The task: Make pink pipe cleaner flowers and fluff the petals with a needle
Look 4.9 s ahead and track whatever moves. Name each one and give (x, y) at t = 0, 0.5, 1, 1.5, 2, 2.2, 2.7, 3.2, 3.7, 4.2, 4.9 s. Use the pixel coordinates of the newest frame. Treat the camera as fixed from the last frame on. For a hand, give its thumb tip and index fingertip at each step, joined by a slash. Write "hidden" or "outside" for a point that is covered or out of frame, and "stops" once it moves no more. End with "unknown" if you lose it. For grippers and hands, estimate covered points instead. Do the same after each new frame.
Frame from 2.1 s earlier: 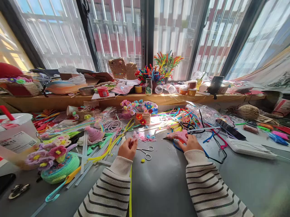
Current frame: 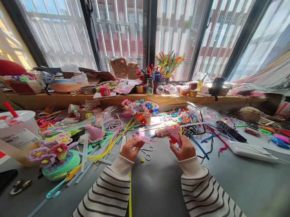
pink hot glue gun: (171, 131) (169, 132) (169, 132) (168, 133) (168, 133) (168, 134) (168, 133) (177, 130) (193, 138) (189, 139) (187, 141)
pink pipe cleaner flower: (145, 139) (145, 140) (145, 140) (144, 139) (144, 140) (144, 140) (143, 140) (139, 137) (131, 133) (124, 133) (124, 133)
left hand: (143, 144)/(145, 143) (143, 144)/(145, 143) (144, 144)/(145, 142) (144, 144)/(145, 142) (142, 144)/(144, 142) (142, 144)/(143, 142) (143, 144)/(143, 144) (138, 141)/(138, 141) (133, 138)/(134, 138) (127, 137)/(131, 139) (128, 138)/(131, 138)
right hand: (171, 140)/(177, 134) (172, 140)/(175, 133) (171, 141)/(174, 133) (171, 141)/(175, 133) (170, 142)/(175, 133) (169, 142)/(175, 132) (168, 142)/(174, 133) (174, 139)/(183, 132) (196, 140)/(194, 144) (194, 142)/(193, 142) (192, 140)/(196, 136)

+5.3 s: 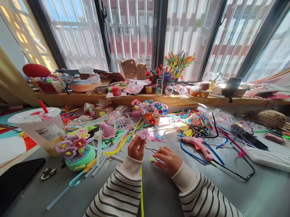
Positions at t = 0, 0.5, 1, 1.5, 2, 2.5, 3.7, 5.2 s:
pink pipe cleaner flower: (144, 134) (147, 134) (149, 135) (152, 136) (154, 137) (156, 139) stops
small yellow pipe cleaner ball: (153, 160) (156, 153) (158, 147) (161, 140) (163, 139) (162, 139) (159, 140) (158, 141)
left hand: (144, 140)/(147, 141) (146, 140)/(148, 141) (147, 140)/(149, 143) (151, 140)/(152, 140) (150, 140)/(153, 143) (153, 142)/(155, 144) stops
right hand: (155, 162)/(152, 157) (152, 157)/(152, 160) (157, 152)/(154, 153) (162, 141)/(164, 137) (164, 139)/(167, 134) (165, 140)/(167, 136) (163, 143)/(163, 140) (162, 142)/(161, 141)

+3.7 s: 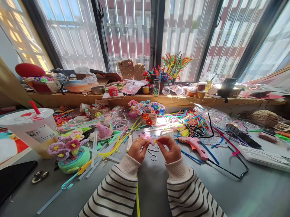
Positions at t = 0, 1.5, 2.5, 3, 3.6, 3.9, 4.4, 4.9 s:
left hand: (150, 143)/(152, 145) (150, 144)/(153, 146) (151, 145)/(152, 145) (150, 145)/(152, 145) (150, 145)/(152, 146) (151, 145)/(152, 146) (150, 145)/(151, 146) (147, 143)/(150, 139)
right hand: (159, 143)/(159, 140) (158, 143)/(157, 142) (158, 143)/(157, 144) (157, 143)/(156, 144) (158, 142)/(157, 142) (157, 143)/(156, 144) (156, 143)/(156, 144) (154, 144)/(152, 144)

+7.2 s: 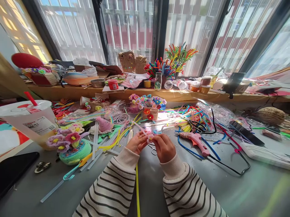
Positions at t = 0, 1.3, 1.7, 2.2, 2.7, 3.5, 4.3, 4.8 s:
left hand: (148, 136)/(146, 131) (148, 136)/(145, 132) (148, 136)/(145, 132) (148, 136)/(144, 133) (148, 135)/(145, 134) (147, 134)/(145, 132) (152, 137)/(150, 135) (152, 138)/(151, 136)

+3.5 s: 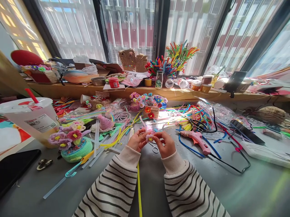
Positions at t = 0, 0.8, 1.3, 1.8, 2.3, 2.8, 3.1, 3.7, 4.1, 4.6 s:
left hand: (148, 133)/(146, 131) (153, 135)/(151, 134) (153, 137)/(152, 134) (154, 138)/(152, 136) (154, 139)/(152, 137) (154, 139)/(152, 137) (154, 139)/(152, 137) (154, 138)/(152, 136) (153, 137)/(152, 135) (150, 135)/(148, 134)

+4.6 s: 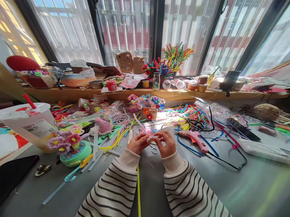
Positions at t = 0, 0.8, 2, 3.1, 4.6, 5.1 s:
pink pipe cleaner flower: (150, 138) (150, 136) (139, 131) (141, 132) (147, 133) (142, 131)
small yellow pipe cleaner ball: (151, 140) (151, 137) hidden (142, 132) hidden (144, 131)
left hand: (149, 136)/(147, 135) (147, 135)/(145, 134) (138, 130)/(135, 131) (138, 130)/(135, 131) (146, 133)/(143, 134) (139, 130)/(138, 129)
right hand: (155, 137)/(154, 136) (155, 138)/(155, 139) (157, 150)/(157, 149) (160, 148)/(161, 145) (151, 134)/(150, 136) (157, 146)/(158, 147)

